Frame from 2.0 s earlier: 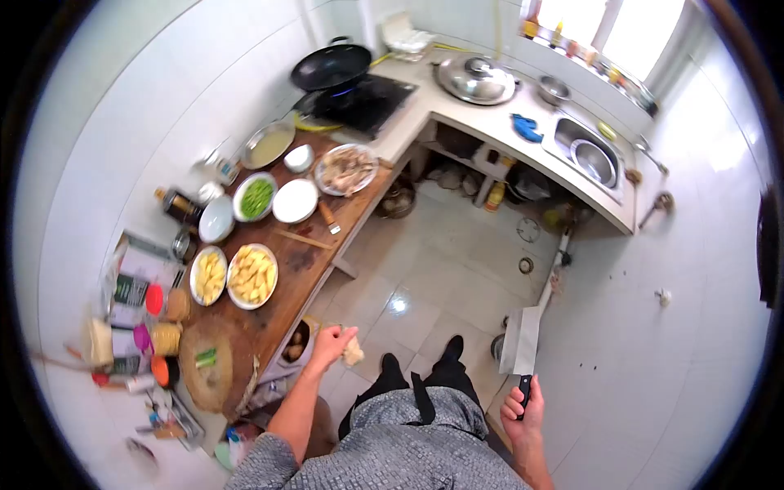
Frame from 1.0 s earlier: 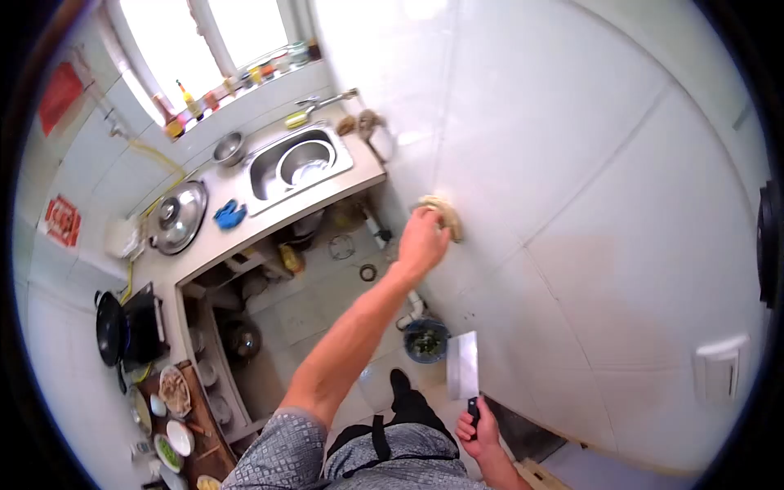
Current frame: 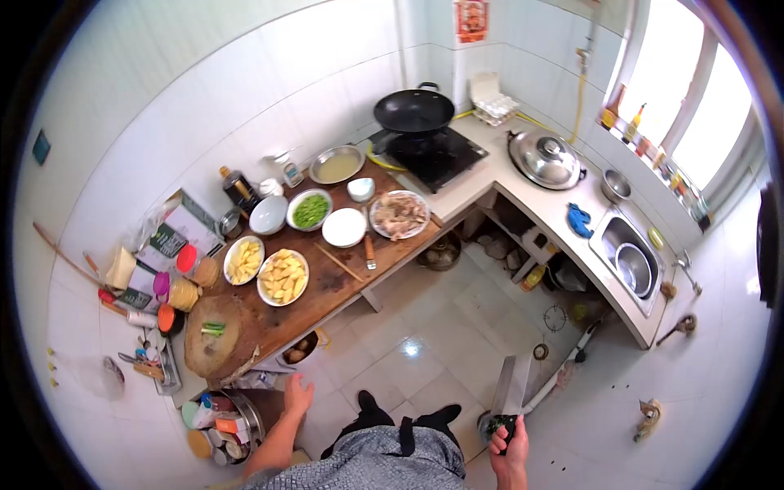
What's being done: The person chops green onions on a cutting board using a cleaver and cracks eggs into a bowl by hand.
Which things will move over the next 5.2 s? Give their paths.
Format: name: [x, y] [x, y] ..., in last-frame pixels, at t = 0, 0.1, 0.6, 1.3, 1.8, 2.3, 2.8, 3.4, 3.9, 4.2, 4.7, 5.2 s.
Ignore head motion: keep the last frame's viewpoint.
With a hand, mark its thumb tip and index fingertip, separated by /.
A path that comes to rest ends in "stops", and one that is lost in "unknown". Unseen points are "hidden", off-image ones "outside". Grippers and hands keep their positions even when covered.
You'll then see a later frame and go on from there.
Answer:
black-handled steel cleaver: [511, 392] [485, 384] [352, 344] [225, 297] [208, 315] [199, 316] [197, 320] [191, 321] [189, 323] [191, 326] [185, 329] [186, 332]
left hand: [312, 386]/[301, 376] [306, 391]/[295, 383] [222, 348]/[218, 336] [208, 335]/[200, 327] [208, 336]/[201, 330] [203, 337]/[198, 331] [206, 336]/[204, 330] [206, 337]/[203, 331] [206, 340]/[202, 338] [204, 341]/[201, 337] [203, 345]/[199, 342] [201, 351]/[199, 348]
right hand: [525, 416]/[508, 431] [502, 409]/[484, 426] [372, 367]/[363, 384] [244, 307]/[246, 309] [219, 323]/[224, 325] [210, 323]/[215, 322] [209, 325]/[213, 322] [205, 325]/[209, 322] [201, 327]/[205, 327] [203, 329]/[208, 330] [198, 332]/[203, 334] [197, 332]/[204, 337]

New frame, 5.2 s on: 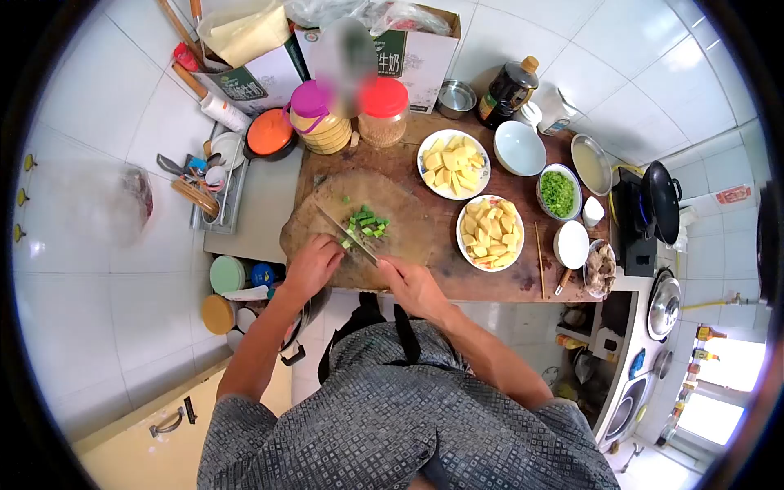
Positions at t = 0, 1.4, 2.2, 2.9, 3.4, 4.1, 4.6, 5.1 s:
black-handled steel cleaver: [350, 238] [334, 245] [398, 237] [369, 215] [375, 223] [379, 226] [380, 240] [380, 240]
bunch of green onions: [364, 227] [362, 226] [373, 218] [344, 202] [354, 204] stops
left hand: [340, 258]/[339, 252] [333, 252]/[330, 243] [389, 217]/[374, 198] [356, 193]/[346, 186] [363, 196]/[355, 186] [366, 200]/[363, 189] [366, 203]/[362, 190] [365, 199]/[356, 186]
right hand: [385, 264]/[382, 266] [369, 278]/[368, 267] [421, 264]/[412, 277] [376, 251]/[381, 239] [379, 263]/[386, 247] [383, 269]/[387, 242] [478, 270]/[484, 260] [564, 282]/[571, 281]

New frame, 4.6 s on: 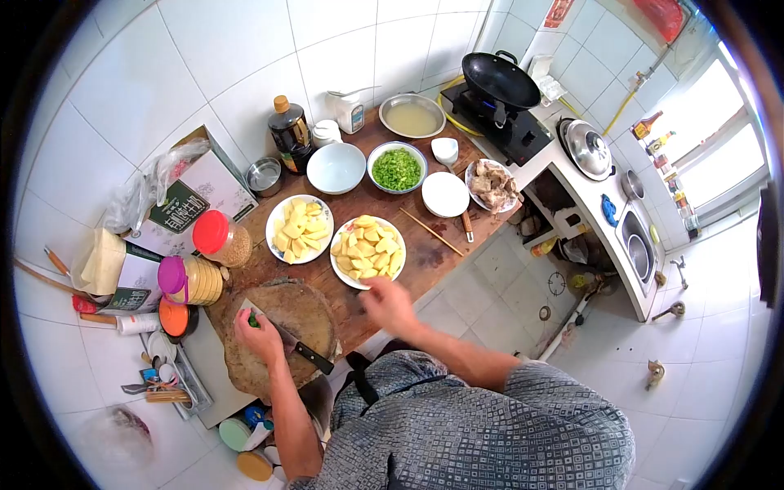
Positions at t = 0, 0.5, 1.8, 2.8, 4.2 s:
beige cleaning cloth: [655, 374] [655, 374] [655, 374] [655, 374] [686, 343]
metal spatula with wooden handle: [454, 178] [455, 176] [571, 267] [602, 407] [626, 414]
left hand: [257, 317]/[248, 311] [252, 316]/[240, 313] [313, 279]/[297, 267] [649, 367]/[656, 358] [691, 337]/[688, 337]
right hand: [364, 297]/[365, 285] [466, 227]/[473, 219] [545, 349]/[549, 350] [584, 429]/[577, 424] [616, 425]/[609, 419]

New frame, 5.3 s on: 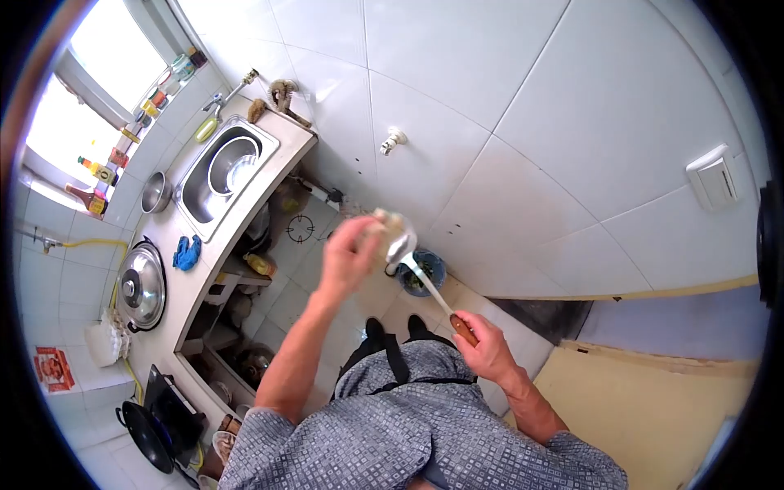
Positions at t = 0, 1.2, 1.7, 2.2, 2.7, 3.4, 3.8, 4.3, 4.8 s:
beige cleaning cloth: [386, 233] [305, 152] [393, 141] [386, 155] stops
metal spatula with wooden handle: [423, 278] [483, 296] [478, 285] [451, 272] [368, 329] [256, 395] [236, 384] [221, 379] [232, 405]
left hand: [377, 234]/[376, 220] [290, 139]/[299, 124] [402, 155]/[381, 131] [356, 286]/[334, 276] [354, 430]/[342, 437] [360, 450]/[359, 455] [369, 449]/[371, 455] [385, 442]/[389, 448] [415, 429]/[422, 434]
right hand: [459, 335]/[461, 314] [491, 360]/[494, 343] [491, 349]/[493, 333] [487, 328]/[486, 320] [398, 311]/[384, 299] [310, 407]/[314, 403] [278, 392]/[284, 387] [256, 373]/[261, 371] [264, 394]/[270, 390]

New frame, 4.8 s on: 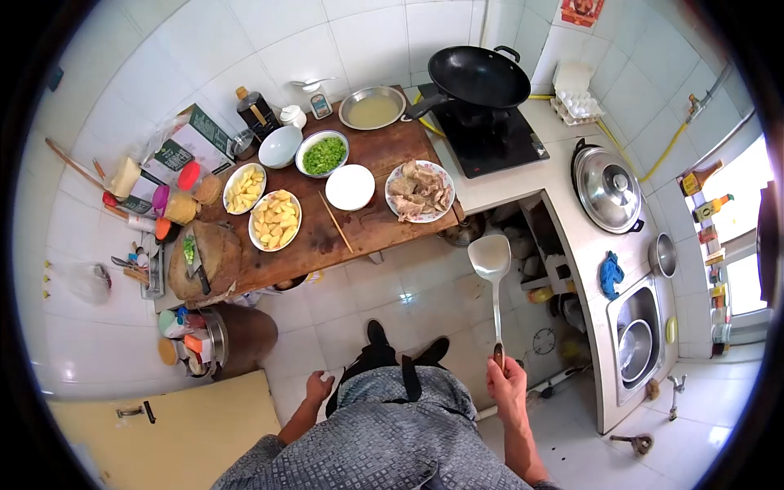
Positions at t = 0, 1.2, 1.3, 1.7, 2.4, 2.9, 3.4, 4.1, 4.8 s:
metal spatula with wooden handle: [496, 298] [429, 275] [432, 272] [448, 263] [412, 232] [391, 219] [380, 204] [381, 195] [374, 193]
small white bowl: [350, 187] [350, 187] [351, 188] [347, 193] [334, 204] stops
left hand: [335, 378]/[323, 373] [342, 207]/[347, 214] [345, 202]/[353, 214] [338, 207]/[350, 217] [303, 252]/[318, 259] [300, 362]/[306, 370] [290, 358]/[297, 363] [295, 345]/[300, 350] [317, 357]/[314, 367]
right hand: [491, 362]/[488, 364] [407, 336]/[409, 339] [413, 332]/[415, 336] [432, 319]/[432, 324] [404, 285]/[408, 289] [377, 261]/[377, 266] [364, 242]/[367, 248] [367, 230]/[371, 235] [366, 242]/[382, 220]

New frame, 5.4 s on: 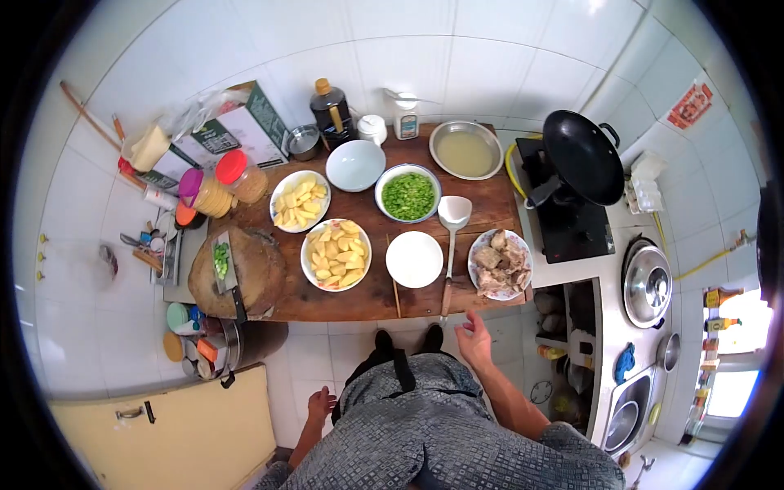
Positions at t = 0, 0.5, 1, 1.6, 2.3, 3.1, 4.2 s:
right hand: [456, 327]/[470, 312] [483, 363]/[493, 355] [486, 384]/[493, 380] [485, 377]/[494, 369] [482, 383]/[491, 374] stops

